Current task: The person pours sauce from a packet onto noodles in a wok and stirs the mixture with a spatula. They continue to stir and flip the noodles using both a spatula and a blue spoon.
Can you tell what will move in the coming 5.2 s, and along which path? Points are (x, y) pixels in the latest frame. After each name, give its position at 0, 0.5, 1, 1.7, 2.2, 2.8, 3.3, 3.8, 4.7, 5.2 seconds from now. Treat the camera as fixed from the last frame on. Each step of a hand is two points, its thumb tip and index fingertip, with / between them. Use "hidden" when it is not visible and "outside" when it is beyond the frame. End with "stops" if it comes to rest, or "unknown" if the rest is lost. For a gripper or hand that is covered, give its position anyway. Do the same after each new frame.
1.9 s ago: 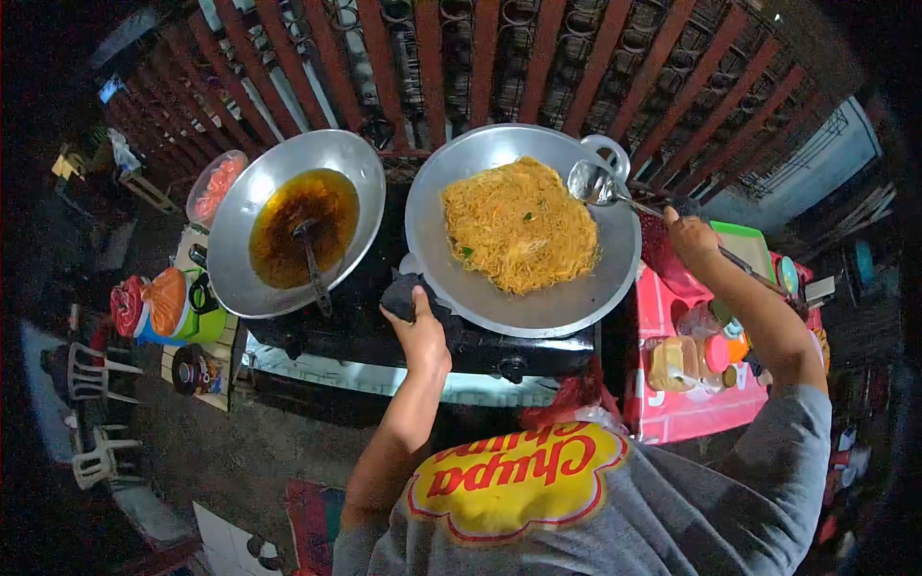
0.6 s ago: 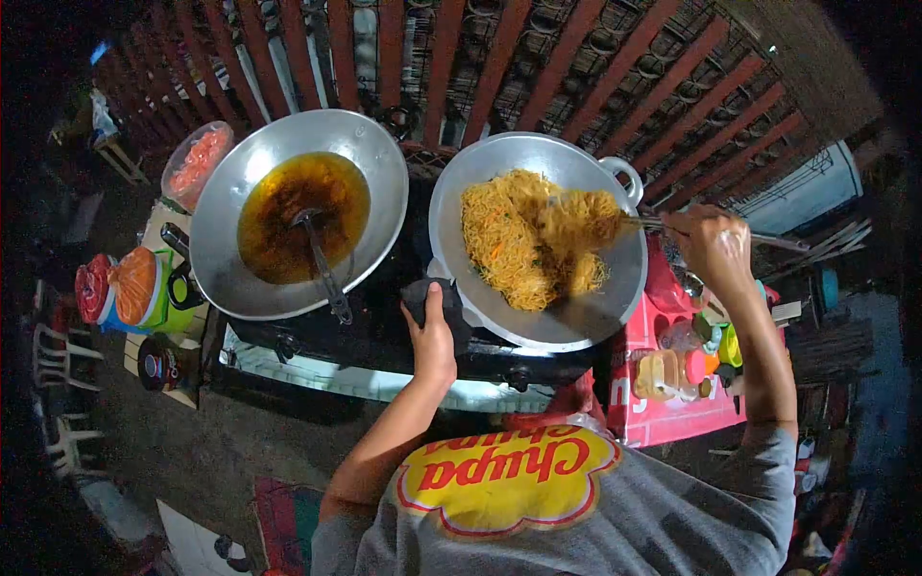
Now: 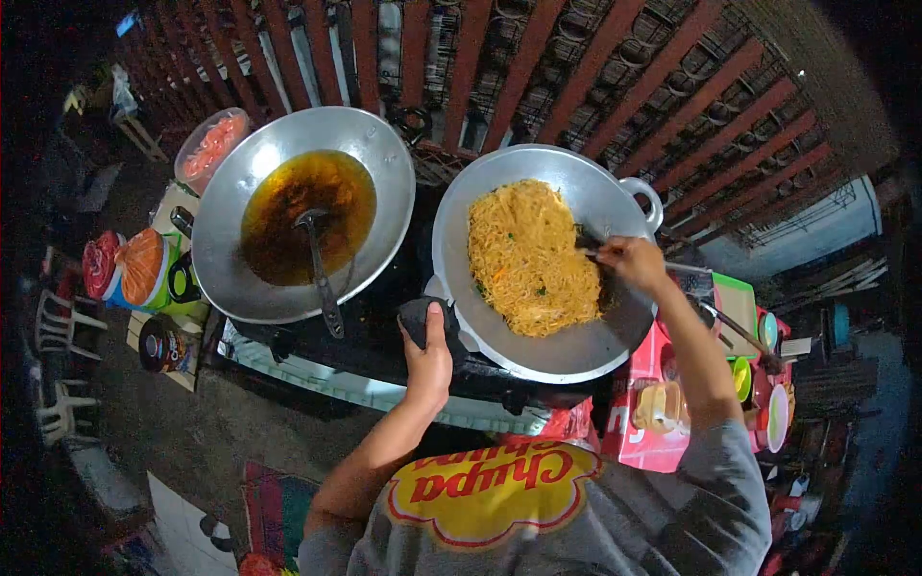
long-handled metal spatula: (605, 256) (663, 243) (599, 239) (665, 208) (632, 227) (613, 272) (662, 237) (603, 250) (611, 278) (660, 249)
right hand: (601, 258)/(607, 252) (690, 248)/(692, 240) (596, 242)/(598, 237) (682, 212)/(683, 204) (643, 234)/(645, 226) (606, 278)/(606, 273) (669, 246)/(673, 238) (593, 255)/(597, 251) (597, 280)/(601, 277) (667, 257)/(667, 250)

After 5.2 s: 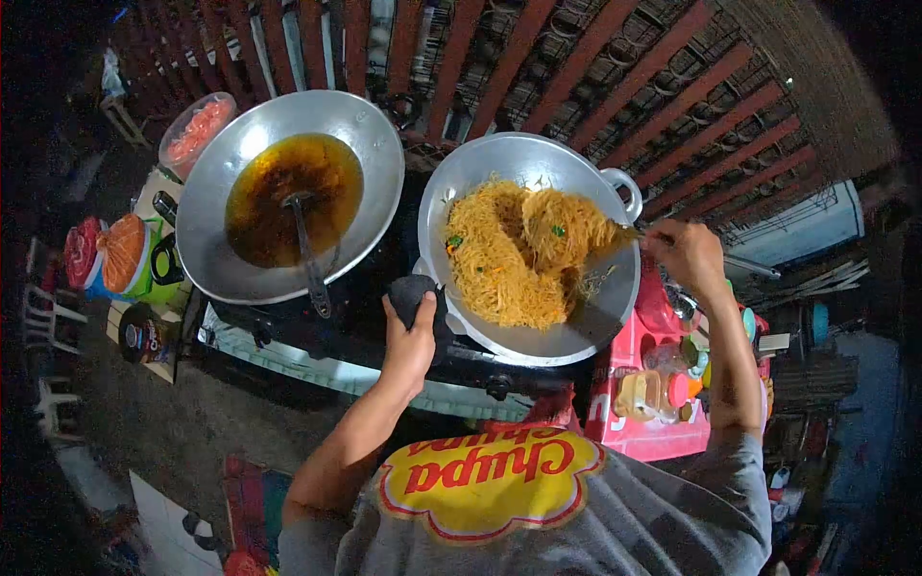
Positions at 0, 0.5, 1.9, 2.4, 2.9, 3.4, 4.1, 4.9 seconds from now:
long-handled metal spatula: (645, 235) (597, 262) (628, 269) (645, 229) (570, 299) (641, 271) (573, 310) (631, 331)
left hand: (430, 294)/(398, 288) (435, 294)/(402, 287) (433, 298)/(413, 293) (436, 301)/(415, 292) (441, 304)/(416, 297) (439, 305)/(420, 292) (440, 307)/(428, 297) (438, 302)/(435, 297)
right hand: (652, 243)/(652, 236) (593, 266)/(600, 260) (615, 269)/(618, 264) (653, 232)/(658, 231) (557, 290)/(560, 288) (644, 276)/(646, 270) (572, 311)/(575, 299) (623, 331)/(628, 327)

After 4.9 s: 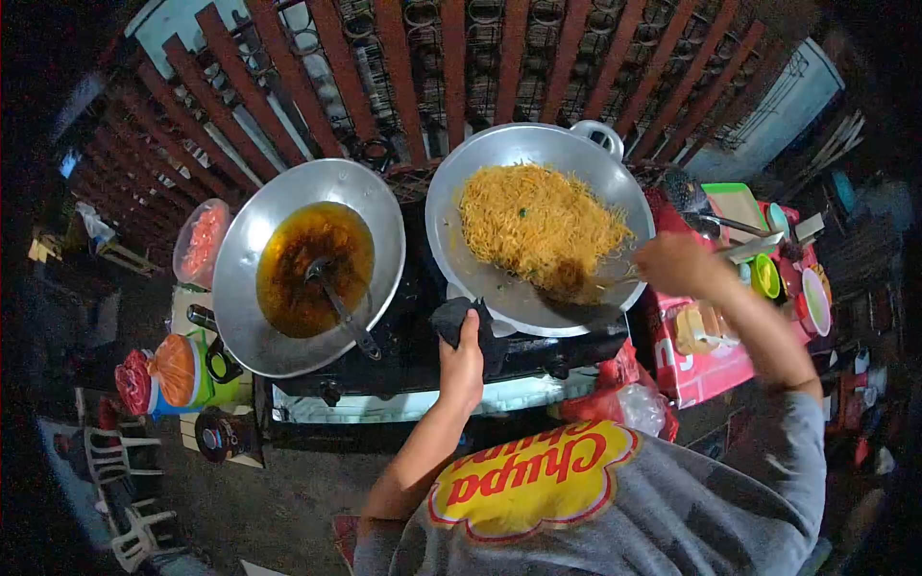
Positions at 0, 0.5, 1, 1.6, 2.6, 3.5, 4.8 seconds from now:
long-handled metal spatula: (655, 271) (629, 241) (634, 204) (592, 257) (604, 237) (637, 195) (638, 155)
right hand: (648, 273)/(652, 268) (617, 242)/(614, 235) (635, 208)/(632, 202) (582, 256)/(581, 248) (597, 233)/(598, 229) (654, 198)/(654, 197) (646, 152)/(648, 150)

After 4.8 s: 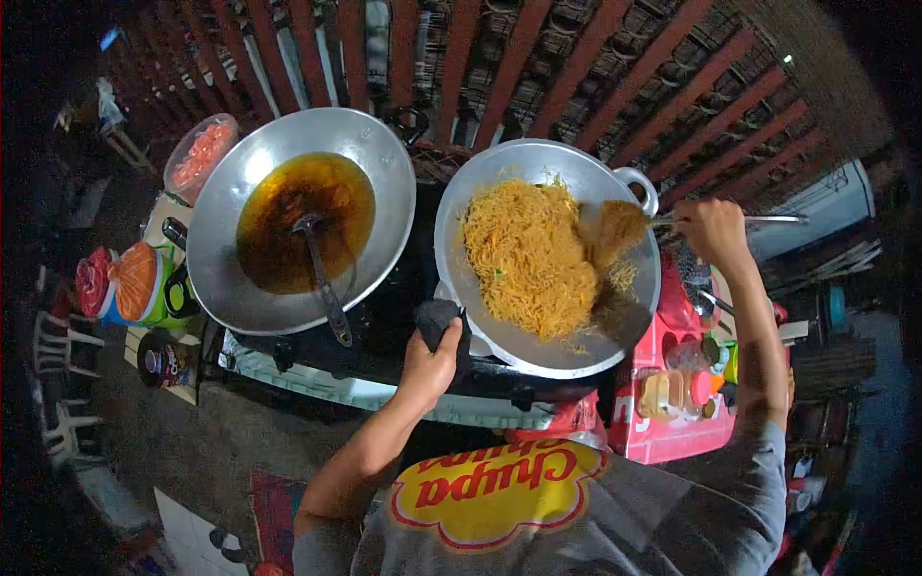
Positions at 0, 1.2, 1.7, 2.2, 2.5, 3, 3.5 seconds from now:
long-handled metal spatula: (674, 220) (600, 225) (664, 205) (624, 226) (669, 208) (622, 248) (679, 226)
right hand: (683, 221)/(685, 219) (591, 231)/(592, 226) (684, 209)/(685, 202) (621, 233)/(623, 228) (685, 211)/(689, 205) (616, 252)/(618, 248) (693, 227)/(699, 222)

